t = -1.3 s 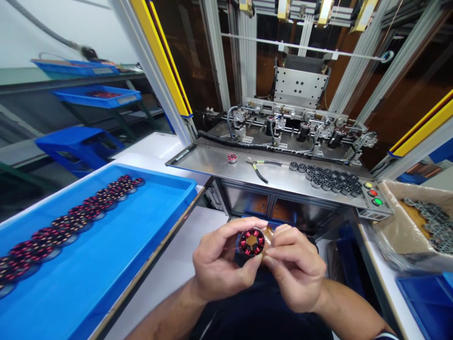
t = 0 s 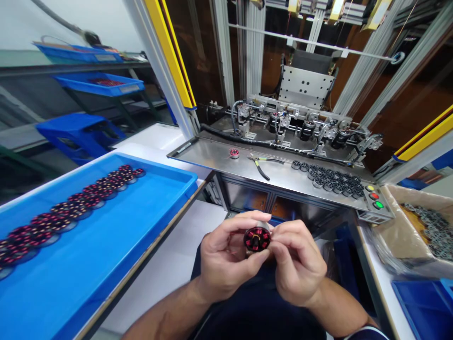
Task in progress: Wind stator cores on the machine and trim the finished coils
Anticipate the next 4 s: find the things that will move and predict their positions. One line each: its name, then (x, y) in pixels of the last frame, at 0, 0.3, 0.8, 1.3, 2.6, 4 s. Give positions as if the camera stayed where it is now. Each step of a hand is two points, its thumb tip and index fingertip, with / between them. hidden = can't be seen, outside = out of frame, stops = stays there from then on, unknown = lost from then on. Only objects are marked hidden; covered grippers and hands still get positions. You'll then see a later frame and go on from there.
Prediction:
stator with red wire coils: (258, 239) (259, 233) (263, 231) (267, 240) (275, 244) (265, 243)
left hand: (270, 251)/(258, 227) (270, 251)/(257, 215) (258, 247)/(269, 224) (227, 249)/(245, 225) (268, 253)/(275, 236) (234, 222)/(255, 218)
right hand: (277, 243)/(270, 246) (277, 234)/(270, 239) (280, 232)/(274, 242) (282, 232)/(278, 242) (290, 252)/(287, 249) (281, 230)/(279, 240)

